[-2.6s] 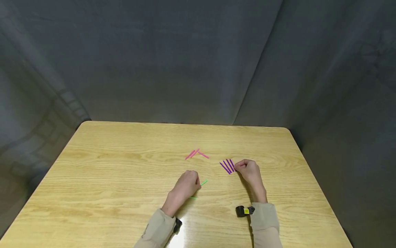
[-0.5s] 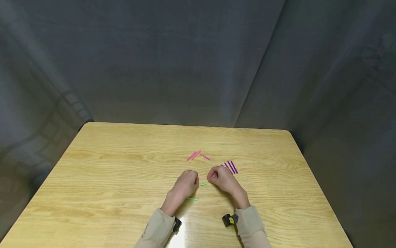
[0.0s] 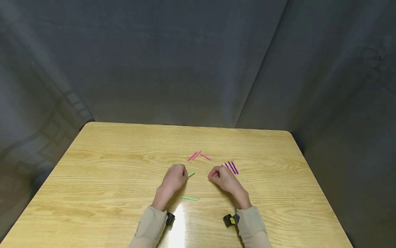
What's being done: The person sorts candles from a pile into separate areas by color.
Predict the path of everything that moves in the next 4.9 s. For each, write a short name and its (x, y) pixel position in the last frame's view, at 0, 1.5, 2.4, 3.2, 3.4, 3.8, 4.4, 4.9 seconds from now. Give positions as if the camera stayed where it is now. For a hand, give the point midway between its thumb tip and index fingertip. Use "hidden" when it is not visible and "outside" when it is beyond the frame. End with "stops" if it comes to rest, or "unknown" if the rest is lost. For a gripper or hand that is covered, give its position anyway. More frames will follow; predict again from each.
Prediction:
green candle: (189, 176) (171, 167) stops
green candle: (190, 198) (190, 198) (189, 202) (193, 194) (198, 186) (202, 181) stops
left hand: (184, 179) (165, 172) (168, 172) (169, 172) (170, 172) (170, 172) (170, 171) (172, 168)
right hand: (211, 180) (196, 196) (196, 205) (198, 196) (203, 189) (207, 183) stops

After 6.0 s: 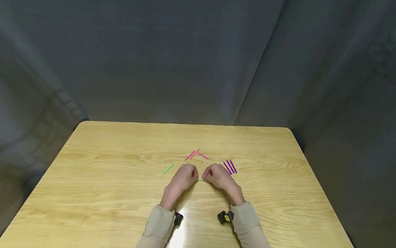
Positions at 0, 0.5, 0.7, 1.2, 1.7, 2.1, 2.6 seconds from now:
green candle: (200, 179) (200, 180) (200, 180) (198, 178) (192, 172) (186, 170) (173, 165)
left hand: (197, 180) (197, 181) (198, 181) (194, 179) (188, 174) (183, 171) (171, 167)

